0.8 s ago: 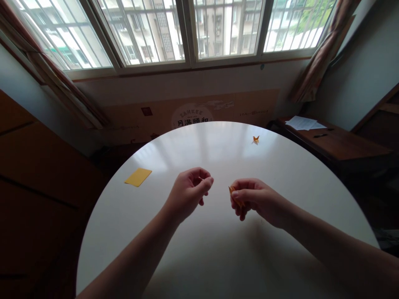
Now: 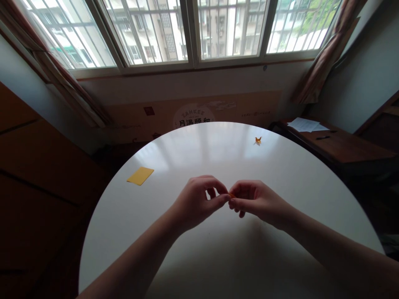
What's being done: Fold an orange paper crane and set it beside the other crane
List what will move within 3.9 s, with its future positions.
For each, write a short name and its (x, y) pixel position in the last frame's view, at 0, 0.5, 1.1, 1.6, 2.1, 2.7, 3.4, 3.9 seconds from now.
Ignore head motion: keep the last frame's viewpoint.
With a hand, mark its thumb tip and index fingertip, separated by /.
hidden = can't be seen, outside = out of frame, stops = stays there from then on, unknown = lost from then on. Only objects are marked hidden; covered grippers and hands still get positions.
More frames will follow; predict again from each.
orange paper crane: (231, 197) (228, 202) (228, 202) (236, 191) (236, 196) (235, 197) (234, 200) (240, 204)
left hand: (229, 198)/(228, 201) (221, 207)/(224, 208) (214, 206)/(215, 209) (232, 192)/(230, 192) (236, 194)/(233, 198) (238, 198)/(233, 199) (232, 200)/(232, 200) (239, 200)/(234, 201)
right hand: (228, 207)/(227, 203) (226, 210)/(225, 206) (230, 205)/(230, 208) (234, 192)/(236, 196) (235, 194)/(234, 202) (234, 195)/(236, 204) (230, 198)/(235, 205) (235, 195)/(238, 208)

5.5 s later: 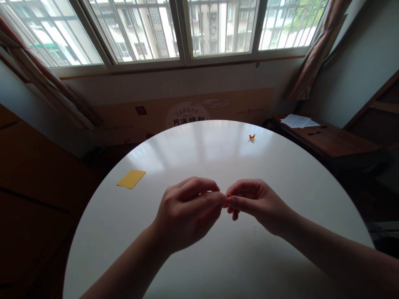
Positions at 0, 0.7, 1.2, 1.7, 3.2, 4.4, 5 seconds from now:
orange paper crane: (226, 199) (228, 198) (235, 191) (229, 190) (223, 190) (225, 194) (227, 205)
left hand: (219, 202)/(227, 204) (222, 203)/(229, 204) (223, 197)/(227, 199) (230, 192)/(229, 193) (219, 189)/(217, 196) (224, 187)/(221, 190) (226, 192)/(227, 192)
right hand: (227, 203)/(225, 203) (230, 202)/(228, 199) (234, 186)/(236, 192) (229, 187)/(225, 184) (222, 195)/(225, 198) (226, 188)/(217, 199) (224, 201)/(221, 209)

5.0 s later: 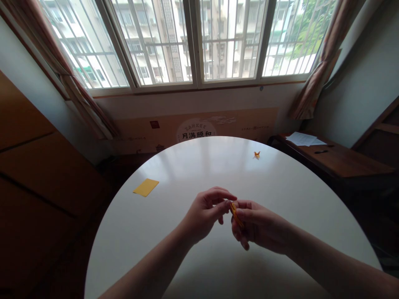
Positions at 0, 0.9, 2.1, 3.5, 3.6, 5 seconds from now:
orange paper crane: (236, 214) (235, 213) (236, 208) (233, 203) (232, 203) (236, 208)
left hand: (235, 202)/(236, 203) (234, 209)/(230, 212) (232, 214)/(236, 214) (228, 200)/(227, 202) (228, 200)/(226, 202) (235, 202)/(232, 206)
right hand: (234, 211)/(230, 217) (234, 214)/(234, 219) (237, 209)/(236, 214) (239, 199)/(229, 200) (235, 204)/(229, 202) (236, 203)/(229, 207)

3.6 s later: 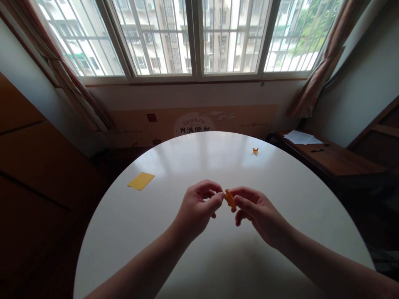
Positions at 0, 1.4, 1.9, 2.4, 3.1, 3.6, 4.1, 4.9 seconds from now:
left hand: (226, 196)/(224, 198) (233, 197)/(230, 202) (233, 197)/(233, 198) (231, 196)/(228, 198) (228, 198)/(231, 200) (228, 199)/(233, 199) (229, 198)/(234, 199) (234, 197)/(234, 201)
right hand: (233, 199)/(226, 198) (234, 198)/(227, 202) (233, 206)/(234, 202) (230, 199)/(229, 193) (234, 196)/(233, 198) (236, 201)/(236, 197) (239, 201)/(236, 201) (242, 185)/(235, 187)

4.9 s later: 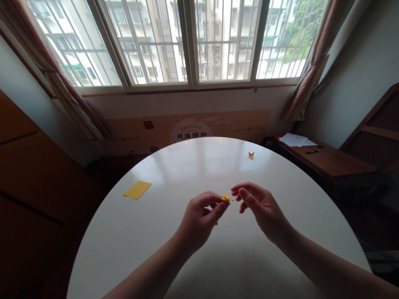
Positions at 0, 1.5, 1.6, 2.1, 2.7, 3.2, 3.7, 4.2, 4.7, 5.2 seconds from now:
orange paper crane: (226, 199) (229, 202) (229, 202) (229, 201) (228, 201) (228, 201) (229, 204) (222, 195) (222, 199) (227, 190)
left hand: (230, 204)/(230, 208) (229, 205)/(227, 215) (229, 205)/(227, 215) (230, 205)/(229, 214) (227, 205)/(225, 214) (229, 206)/(227, 215) (231, 210)/(228, 217) (224, 200)/(223, 209) (225, 203)/(225, 211) (215, 197)/(217, 203)
right hand: (237, 191)/(231, 194) (230, 198)/(232, 203) (230, 198)/(232, 203) (232, 197)/(234, 202) (232, 193)/(231, 200) (228, 198)/(230, 206) (228, 201)/(232, 208) (228, 196)/(229, 197) (227, 199)/(226, 199) (233, 187)/(232, 189)

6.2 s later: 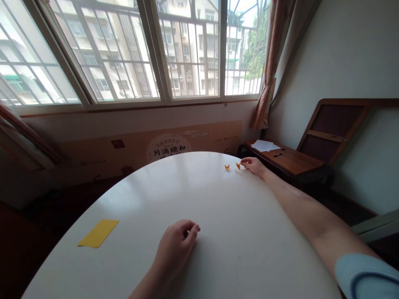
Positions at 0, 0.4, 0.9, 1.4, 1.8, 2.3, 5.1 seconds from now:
orange paper crane: (238, 166) (238, 168) (239, 168) (240, 169) (237, 167) (237, 168) (240, 177)
yellow-orange paper sheet: (99, 233) (99, 233) (99, 233) (99, 233) (99, 233) (99, 233) (113, 225)
left hand: (196, 227)/(199, 236) (197, 226)/(198, 235) (197, 227)/(199, 236) (197, 227)/(199, 236) (197, 226)/(199, 236) (197, 227)/(199, 236) (122, 230)/(116, 221)
right hand: (240, 162)/(240, 163) (240, 166)/(240, 166) (241, 165)/(240, 165) (241, 166)/(240, 166) (239, 163)/(240, 164) (239, 164)/(240, 164) (214, 210)/(212, 205)

